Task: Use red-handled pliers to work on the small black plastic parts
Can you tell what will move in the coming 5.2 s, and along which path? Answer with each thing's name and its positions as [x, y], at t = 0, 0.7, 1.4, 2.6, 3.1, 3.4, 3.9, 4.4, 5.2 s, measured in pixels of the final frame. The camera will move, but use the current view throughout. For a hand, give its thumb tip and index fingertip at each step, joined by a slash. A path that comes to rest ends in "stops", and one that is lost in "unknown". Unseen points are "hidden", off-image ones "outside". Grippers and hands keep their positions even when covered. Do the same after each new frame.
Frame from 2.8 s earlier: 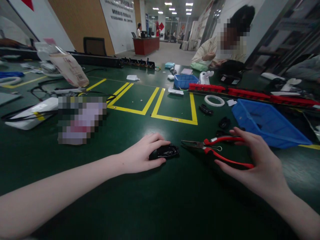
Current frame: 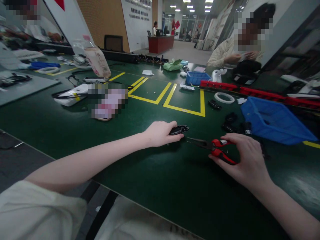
red-handled needle-nose pliers: [215, 147] [213, 150] [207, 150] [204, 153] [202, 150] [199, 143] [193, 139] [193, 139] [196, 144]
small black plastic part: [178, 130] [180, 134] [179, 136] [179, 139] [179, 137] [179, 133] [177, 130] [178, 130] [177, 136]
left hand: [184, 136]/[174, 134] [184, 141]/[174, 137] [183, 142]/[173, 136] [182, 145]/[174, 137] [180, 143]/[173, 136] [181, 138]/[173, 133] [178, 134]/[171, 130] [179, 135]/[171, 133] [179, 146]/[179, 124]
right hand: [212, 154]/[220, 140] [209, 158]/[215, 144] [205, 158]/[208, 146] [202, 160]/[205, 151] [206, 159]/[204, 148] [203, 152]/[202, 140] [195, 144]/[195, 139] [196, 144]/[195, 139] [200, 149]/[198, 144]

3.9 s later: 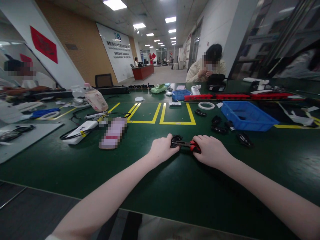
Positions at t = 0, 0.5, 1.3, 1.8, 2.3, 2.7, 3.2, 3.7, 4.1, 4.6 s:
red-handled needle-nose pliers: [191, 146] [191, 146] [195, 149] [196, 150] [197, 151] [201, 151] [201, 150] stops
left hand: [178, 145]/[171, 143] [179, 146]/[172, 145] [182, 155]/[177, 136] [179, 145]/[178, 144] [179, 143]/[179, 145] [176, 143]/[177, 145] [178, 142]/[178, 145] [182, 155]/[179, 138] [178, 151]/[181, 142] [180, 150]/[183, 141]
right hand: [194, 150]/[193, 145] [195, 150]/[193, 145] [199, 153]/[196, 149] [200, 153]/[198, 149] [199, 153]/[198, 149] [204, 153]/[202, 151] [203, 154]/[203, 152] [204, 155]/[204, 155] [205, 154]/[205, 153] [207, 154]/[207, 154]

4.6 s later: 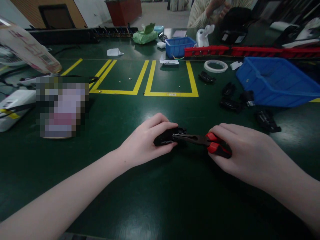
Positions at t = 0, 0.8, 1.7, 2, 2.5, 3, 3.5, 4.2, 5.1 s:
red-handled needle-nose pliers: [209, 142] [208, 142] [210, 141] [212, 139] [225, 127] [207, 124] [207, 125] [212, 133] [218, 135]
small black plastic part: [169, 137] [169, 137] [169, 136] [169, 134] [179, 134] [175, 143] [178, 142] [179, 138] [180, 133]
left hand: [173, 141]/[179, 127] [173, 142]/[178, 126] [174, 141]/[180, 126] [172, 137]/[184, 123] [170, 138]/[184, 130] [167, 142]/[183, 132] [172, 145]/[179, 142] [172, 137]/[179, 136] [174, 132]/[176, 135]
right hand: [214, 147]/[214, 146] [214, 147]/[212, 145] [215, 145]/[213, 141] [218, 144]/[215, 139] [226, 130]/[223, 122] [200, 131]/[203, 118] [202, 132]/[206, 114] [216, 139]/[216, 122] [222, 140]/[221, 122]

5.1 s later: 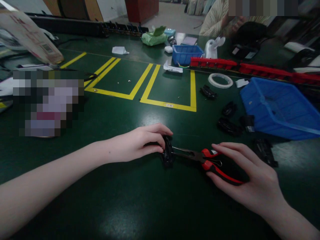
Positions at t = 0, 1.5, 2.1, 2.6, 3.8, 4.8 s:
small black plastic part: [167, 151] [172, 158] [172, 158] [173, 159] [173, 160] [171, 162]
left hand: [161, 150]/[163, 154] [171, 176]/[180, 142] [172, 177]/[180, 143] [172, 177]/[180, 143] [170, 178]/[181, 143] [169, 184]/[182, 146]
right hand: [211, 166]/[213, 147] [212, 167]/[212, 149] [210, 169]/[209, 150] [209, 168]/[208, 151] [208, 174]/[209, 158] [207, 172]/[207, 156]

